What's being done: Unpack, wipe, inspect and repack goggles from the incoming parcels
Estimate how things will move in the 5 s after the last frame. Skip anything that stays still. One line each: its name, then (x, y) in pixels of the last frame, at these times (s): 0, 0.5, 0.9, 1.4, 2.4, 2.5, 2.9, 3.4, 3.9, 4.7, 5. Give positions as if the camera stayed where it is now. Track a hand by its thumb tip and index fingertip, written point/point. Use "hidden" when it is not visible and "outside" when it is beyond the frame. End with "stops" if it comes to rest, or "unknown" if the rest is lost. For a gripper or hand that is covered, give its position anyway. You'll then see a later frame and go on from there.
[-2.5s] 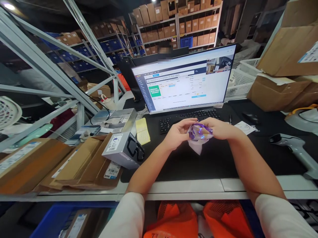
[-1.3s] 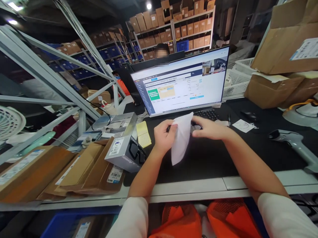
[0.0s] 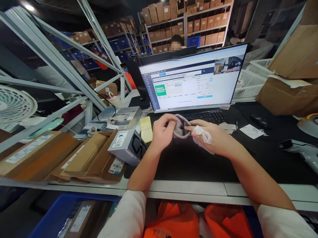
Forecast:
goggles in white protective bag: (203, 136) (224, 142) (223, 122) (196, 127) (193, 133) (193, 134) (193, 134) (188, 143) (191, 136) hidden hidden
grey drawstring pouch: (181, 127) (199, 139) (198, 148) (186, 127) (187, 138) (188, 140) (192, 141) (189, 144) (196, 142) (180, 142) (184, 139)
left hand: (174, 120)/(178, 121) (183, 138)/(194, 132) (199, 148)/(204, 136) (189, 133)/(192, 117) (181, 130)/(193, 124) (182, 131)/(194, 124) (201, 139)/(197, 121) (186, 133)/(193, 126) (188, 128)/(189, 135) (177, 126)/(176, 121) (169, 116)/(168, 114)
right hand: (192, 133)/(184, 131) (213, 123)/(208, 128) (273, 101)/(246, 106) (204, 127)/(197, 127) (187, 133)/(191, 136) (187, 134)/(191, 137) (195, 137)/(197, 143) (188, 137)/(191, 139) (194, 127)/(193, 128) (204, 120)/(202, 114) (201, 123)/(200, 119)

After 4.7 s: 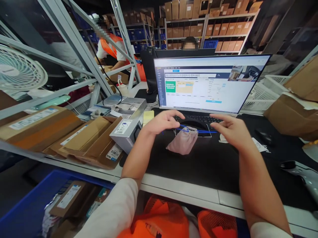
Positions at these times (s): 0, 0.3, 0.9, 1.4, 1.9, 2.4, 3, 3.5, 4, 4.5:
grey drawstring pouch: (183, 141) (187, 139) (191, 149) (245, 121) (243, 112) (227, 157) (199, 160) (197, 159) (199, 159) (200, 159)
black zippered goggles case: (195, 123) (195, 123) (195, 123) (195, 127) (201, 154) (203, 166) (198, 165) (197, 164) (199, 163) (199, 163)
left hand: (184, 124)/(183, 119) (179, 112)/(178, 110) (191, 117)/(193, 114) (191, 126)/(185, 126) (193, 162)/(186, 161) (190, 169)/(193, 151) (189, 169)/(193, 150) (189, 163)/(193, 156) (191, 167)/(193, 157) (191, 167)/(194, 155)
right hand: (211, 124)/(210, 117) (207, 126)/(206, 123) (192, 136)/(192, 136) (264, 112)/(265, 104) (273, 107)/(278, 105) (248, 160)/(255, 156) (208, 160)/(206, 155) (209, 164)/(206, 161) (214, 161)/(212, 154) (209, 154)/(216, 162)

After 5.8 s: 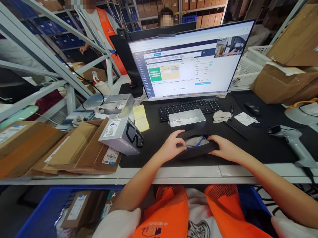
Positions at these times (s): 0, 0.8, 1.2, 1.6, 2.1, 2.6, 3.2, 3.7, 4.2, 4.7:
black zippered goggles case: (196, 145) (187, 144) (190, 143) (194, 145) (193, 152) (193, 146) (206, 142) (199, 142) (198, 127) (187, 103)
left hand: (185, 147)/(185, 147) (185, 152)/(182, 144) (180, 142)/(179, 144) (182, 144)/(180, 146) (195, 144)/(190, 152) (198, 153)/(194, 136) (203, 157)/(210, 141) (193, 153)/(201, 147) (200, 143)/(200, 137) (176, 106)/(166, 96)
right hand: (210, 150)/(207, 141) (194, 150)/(186, 130) (200, 148)/(194, 130) (204, 151)/(199, 133) (193, 156)/(190, 144) (189, 140)/(190, 145) (209, 133)/(206, 139) (202, 136)/(204, 144) (207, 121)/(202, 141) (206, 99)/(203, 96)

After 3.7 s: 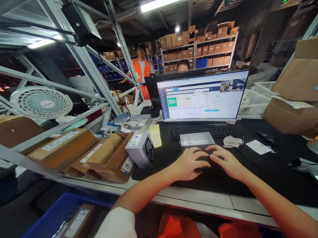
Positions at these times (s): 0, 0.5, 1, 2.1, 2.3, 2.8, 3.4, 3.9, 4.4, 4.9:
black zippered goggles case: (207, 162) (205, 147) (196, 126) (196, 138) (196, 139) (196, 138) (195, 143) (195, 144) (195, 140) (199, 136)
silver inner box tray: (197, 139) (197, 139) (197, 139) (197, 139) (197, 139) (197, 145) (194, 150) (195, 151) (194, 149) (196, 143)
silver box sleeve with goggles picture: (141, 149) (141, 149) (141, 149) (141, 149) (141, 149) (141, 149) (141, 149) (141, 149) (154, 140) (175, 134)
left hand: (201, 173)/(209, 168) (207, 161)/(207, 155) (187, 127)/(180, 119) (189, 138)/(185, 134) (186, 143)/(183, 137) (183, 138)/(183, 136) (187, 135)/(189, 138) (179, 135)/(178, 131) (149, 140)/(136, 136) (159, 134)/(163, 137)
right hand: (209, 156)/(212, 164) (214, 143)/(211, 162) (213, 123)/(211, 121) (206, 137)/(202, 132) (207, 136)/(203, 133) (208, 135)/(203, 134) (196, 150)/(197, 137) (198, 154)/(194, 139) (199, 149)/(196, 135) (194, 146)/(197, 129)

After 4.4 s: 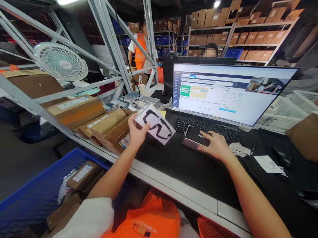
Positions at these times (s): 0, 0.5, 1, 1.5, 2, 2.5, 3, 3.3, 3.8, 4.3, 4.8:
black zippered goggles case: (199, 136) (204, 133) (196, 140) (195, 150) (199, 150) (201, 148) (206, 139) (213, 132) (205, 151) (200, 155) (206, 158)
silver inner box tray: (195, 145) (195, 138) (188, 147) (190, 156) (196, 161) (199, 160) (201, 162) (203, 157) (199, 161) (194, 162) (200, 164)
silver box sleeve with goggles picture: (156, 124) (179, 124) (163, 118) (169, 121) (169, 124) stops
left hand: (151, 123)/(140, 115) (163, 120)/(166, 124) (156, 115)/(148, 112) (172, 129)/(166, 117) (188, 150)/(186, 134) (192, 153)/(190, 136) (191, 136)/(193, 123) (197, 135)/(194, 121) unknown
right hand: (199, 146)/(201, 131) (195, 142)/(204, 126) (195, 151)/(198, 133) (184, 143)/(183, 138) (184, 138)/(185, 138) (195, 133)/(193, 127) (209, 122)/(204, 113) (237, 124)/(233, 126) (228, 157)/(229, 150) (207, 162)/(213, 156) (213, 178)/(212, 165)

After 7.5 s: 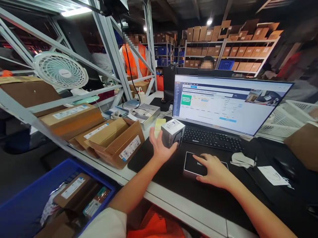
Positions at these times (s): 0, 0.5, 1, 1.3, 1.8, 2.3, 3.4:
black zippered goggles case: (203, 166) (206, 151) (201, 154) (200, 155) (217, 167) (194, 139) hidden
silver inner box tray: (200, 175) (201, 157) (198, 160) (196, 160) (220, 172) (193, 146) hidden
silver box sleeve with goggles picture: (173, 133) (173, 134) (177, 137) (176, 136) (185, 146) (166, 132) (178, 140)
left hand: (176, 144)/(166, 133) (161, 129)/(162, 129) (167, 133)/(165, 131) (167, 133)/(161, 129) (177, 142)/(167, 137) (157, 130)/(151, 130) (179, 146)/(159, 128)
right hand: (199, 177)/(193, 156) (202, 163)/(205, 144) (199, 162)/(203, 146) (199, 162)/(202, 148) (196, 162)/(204, 145) (212, 151)/(211, 142) (205, 156)/(207, 159)

